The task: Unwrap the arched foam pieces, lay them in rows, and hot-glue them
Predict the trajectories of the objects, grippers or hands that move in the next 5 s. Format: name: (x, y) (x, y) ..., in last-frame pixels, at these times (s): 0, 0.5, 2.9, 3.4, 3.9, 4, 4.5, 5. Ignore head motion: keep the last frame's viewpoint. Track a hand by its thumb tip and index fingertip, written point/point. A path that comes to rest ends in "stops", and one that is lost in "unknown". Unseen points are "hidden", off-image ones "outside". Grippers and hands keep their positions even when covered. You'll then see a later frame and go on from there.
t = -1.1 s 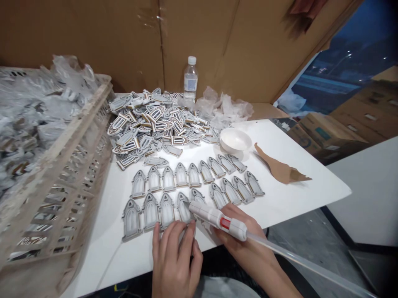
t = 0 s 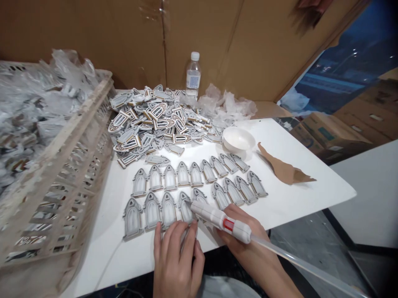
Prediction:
white hot glue gun: (220, 220) (220, 222) hidden hidden (325, 205) (331, 207) (396, 214) (334, 209)
torn brown paper scrap: (285, 170) (285, 170) (285, 170) (285, 170) (285, 170) (285, 170) (285, 170) (299, 167)
left hand: (193, 241)/(197, 224) (193, 240)/(197, 225) (191, 239)/(191, 224) outside/(205, 281) unknown

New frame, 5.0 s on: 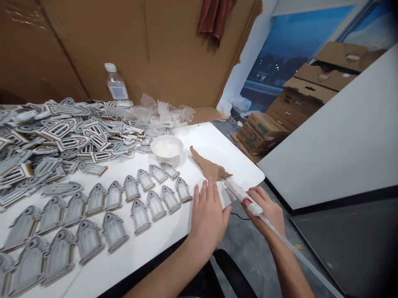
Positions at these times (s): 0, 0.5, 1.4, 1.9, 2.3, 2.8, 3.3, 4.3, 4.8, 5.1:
white hot glue gun: (243, 197) (247, 200) (245, 197) (255, 194) (258, 203) (262, 217) (264, 226) (264, 218) (263, 212) (271, 213)
torn brown paper scrap: (210, 167) (210, 171) (207, 172) (208, 173) (211, 175) (213, 179) stops
left hand: (229, 205)/(217, 184) (228, 201)/(216, 183) (225, 204)/(216, 185) (225, 205)/(217, 187) (224, 207)/(219, 191) (224, 211)/(220, 195) (223, 210)/(221, 195) stops
right hand: (244, 199)/(244, 198) (248, 201)/(247, 198) (246, 204)/(246, 206) (245, 201)/(247, 206) (247, 209)/(251, 215) (247, 217)/(247, 226) (249, 223)/(252, 231) (249, 222)/(254, 234) (251, 218)/(254, 227) (258, 217)/(261, 228)

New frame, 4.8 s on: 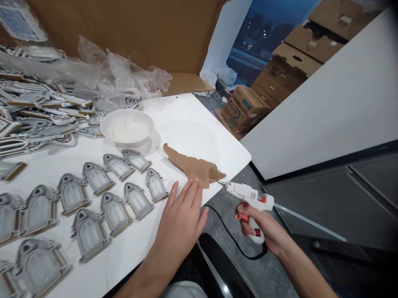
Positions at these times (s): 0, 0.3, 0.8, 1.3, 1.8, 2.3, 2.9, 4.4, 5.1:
white hot glue gun: (250, 199) (258, 200) (253, 209) (254, 228) (241, 213) (244, 211) (254, 202) (276, 228) (287, 281)
right hand: (237, 207)/(239, 216) (244, 205)/(247, 216) (244, 209)/(250, 219) (254, 219)/(246, 214) (251, 208)/(245, 210) (247, 211)/(251, 220) (239, 207)/(241, 216) (253, 241)/(247, 249) (250, 257)/(246, 270)

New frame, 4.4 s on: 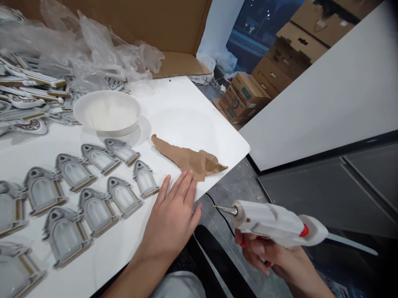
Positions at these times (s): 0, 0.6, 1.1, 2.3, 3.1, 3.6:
white hot glue gun: (277, 226) (288, 287) (242, 297) (36, 286) (32, 286) (30, 286)
left hand: (199, 200)/(197, 179) (198, 205)/(199, 179) (176, 296)/(186, 263) outside outside outside
right hand: (251, 240)/(243, 247) (247, 259)/(242, 272) (211, 288)/outside outside outside outside

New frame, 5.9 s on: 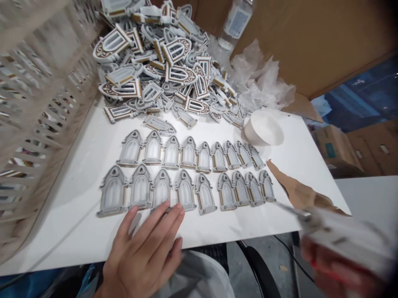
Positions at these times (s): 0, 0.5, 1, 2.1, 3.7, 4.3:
white hot glue gun: hidden hidden (317, 267) (213, 240) (303, 254) (301, 252)
arched foam window piece: (162, 189) (162, 189) (162, 189) (165, 200) hidden hidden
left hand: (177, 232)/(185, 213) (161, 238)/(170, 224) (158, 234)/(164, 220) (156, 237)/(166, 226) (189, 202)/(206, 176) (192, 203)/(208, 178)

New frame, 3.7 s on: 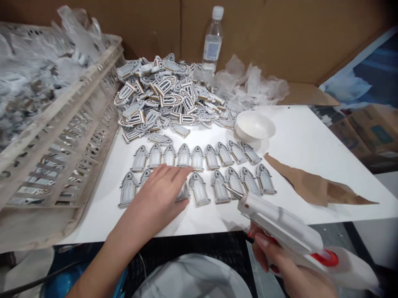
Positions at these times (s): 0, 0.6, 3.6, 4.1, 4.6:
white hot glue gun: (292, 236) (300, 239) (299, 240) (311, 237) (325, 234)
arched foam window piece: (182, 190) (182, 189) (142, 199) (139, 190) (179, 198)
left hand: (183, 195)/(193, 171) (185, 196)/(196, 173) (115, 222)/(138, 171) (128, 211)/(133, 165) (182, 213)/(194, 177)
right hand: (257, 232)/(269, 263) (265, 237)/(268, 264) (262, 236)/(256, 238) unknown

